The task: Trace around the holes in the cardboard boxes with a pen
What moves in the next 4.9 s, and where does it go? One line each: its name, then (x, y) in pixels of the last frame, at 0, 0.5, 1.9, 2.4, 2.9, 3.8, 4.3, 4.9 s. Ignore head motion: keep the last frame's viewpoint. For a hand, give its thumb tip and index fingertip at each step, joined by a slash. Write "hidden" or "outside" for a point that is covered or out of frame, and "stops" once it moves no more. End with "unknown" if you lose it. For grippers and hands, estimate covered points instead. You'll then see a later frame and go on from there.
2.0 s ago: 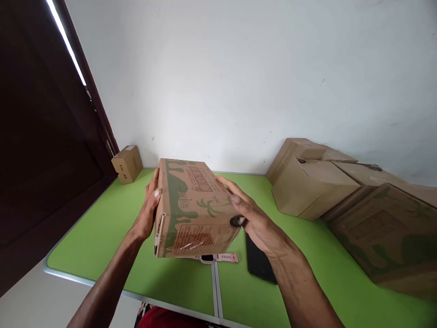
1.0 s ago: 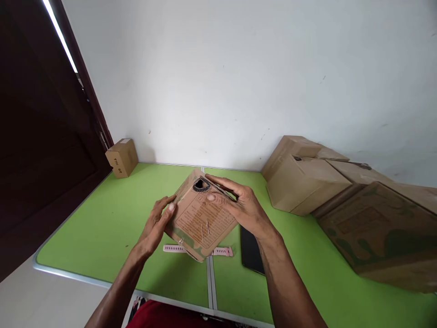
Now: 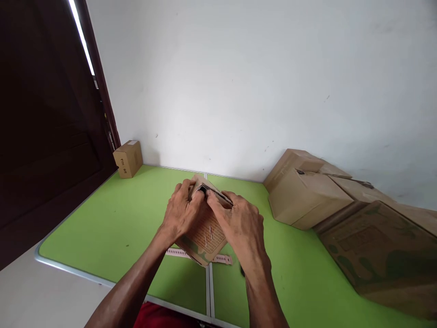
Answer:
cardboard box with green print: (203, 226) (210, 224) (217, 222) (205, 215) (208, 218) (211, 220) (213, 220) (215, 217)
black and clear pen: hidden hidden hidden hidden (237, 208) (251, 194) (252, 195) (261, 193)
left hand: (199, 189)/(201, 189) (205, 192)/(204, 176) (211, 209)/(202, 179) (197, 197)/(188, 177) (199, 202)/(190, 179) (209, 207)/(200, 177) stops
right hand: (208, 192)/(215, 197) (210, 192)/(217, 194) (205, 185)/(221, 195) (235, 222)/(236, 228) (238, 196)/(244, 210) (216, 188)/(213, 189) (215, 190)/(211, 194) (220, 189)/(220, 198)

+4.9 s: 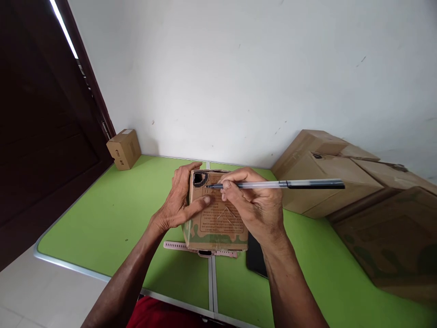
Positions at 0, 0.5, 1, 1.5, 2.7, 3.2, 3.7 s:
cardboard box with green print: (217, 212) (218, 212) (220, 213) (222, 214) (220, 215) (238, 206) (257, 197)
black smartphone: (255, 257) (255, 257) (255, 257) (255, 257) (331, 293) (225, 222) (234, 223)
right hand: (222, 181)/(223, 191) (239, 169)/(237, 175) (232, 202)/(237, 207) (233, 220)/(237, 223) (361, 288)/(297, 266) (249, 208)/(205, 218) (261, 209)/(214, 212)

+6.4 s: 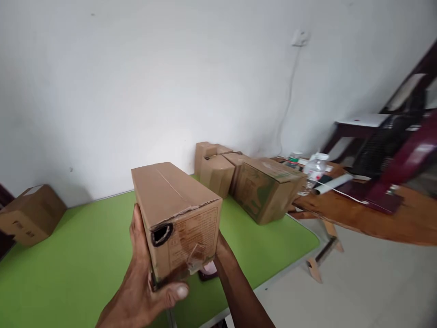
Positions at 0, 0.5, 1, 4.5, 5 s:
cardboard box with green print: (181, 218) (266, 189) (257, 187) (174, 225) (174, 225)
small plain brown box with white label: (33, 215) (33, 215) (33, 215) (89, 244) (87, 252)

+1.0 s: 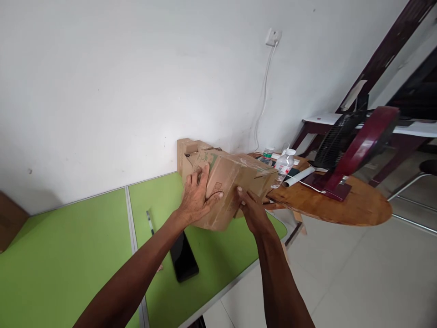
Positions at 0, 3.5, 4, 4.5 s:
cardboard box with green print: (220, 189) (127, 238) stops
small plain brown box with white label: (10, 220) (38, 264) (24, 279) (123, 258)
left hand: (224, 193)/(207, 165) (2, 297)/outside outside unknown
right hand: (237, 187)/(229, 186) (67, 229)/(60, 236) (45, 267)/(50, 262) (128, 236)/(118, 218)

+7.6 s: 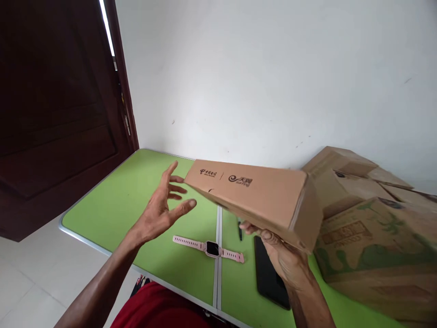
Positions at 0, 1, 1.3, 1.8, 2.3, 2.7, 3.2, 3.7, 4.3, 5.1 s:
small plain brown box with white label: (256, 200) (251, 185) (219, 195) (220, 196) (230, 199) (239, 203) (230, 209) (192, 209) (201, 195) (240, 211)
black and clear pen: (240, 230) (240, 230) (240, 230) (240, 230) (240, 230) (240, 230) (240, 230) (240, 230) (252, 228) (300, 223)
left hand: (194, 197)/(176, 162) (201, 187)/(196, 161) (188, 167)/(182, 146) (211, 185)/(201, 166) (223, 190)/(208, 171) (213, 193)/(214, 185) (220, 203)/(200, 170) (187, 191)/(178, 188) (197, 188)/(186, 184) (230, 203)/(215, 180)
right hand: (263, 226)/(250, 214) (320, 220)/(319, 174) (243, 221)/(236, 200) (234, 218)/(228, 200) (227, 184)/(266, 180) (225, 193)/(290, 188) (231, 201)/(262, 192) (200, 195)/(225, 181) unknown

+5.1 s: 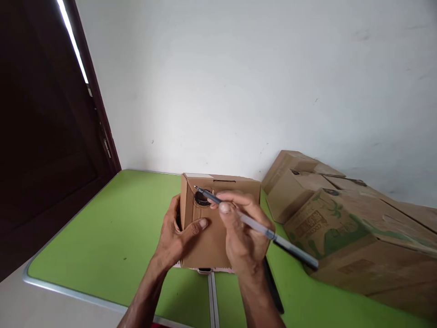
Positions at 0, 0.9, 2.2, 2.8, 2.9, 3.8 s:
small plain brown box with white label: (217, 222) (223, 232) (223, 233) (177, 207) (175, 206) (190, 220)
black and clear pen: (255, 226) (266, 259) (282, 251) (245, 198) (216, 203) hidden
black smartphone: (274, 290) (274, 290) (274, 290) (274, 290) (274, 290) (255, 272)
left hand: (206, 216)/(193, 195) (214, 226)/(201, 206) (213, 226)/(200, 204) (171, 205)/(158, 194) (168, 205)/(156, 194) (179, 214)/(171, 203)
right hand: (221, 205)/(217, 199) (222, 223)/(219, 222) (237, 214)/(235, 212) (233, 199)/(231, 212) (212, 206)/(217, 216) (246, 259)/(263, 263)

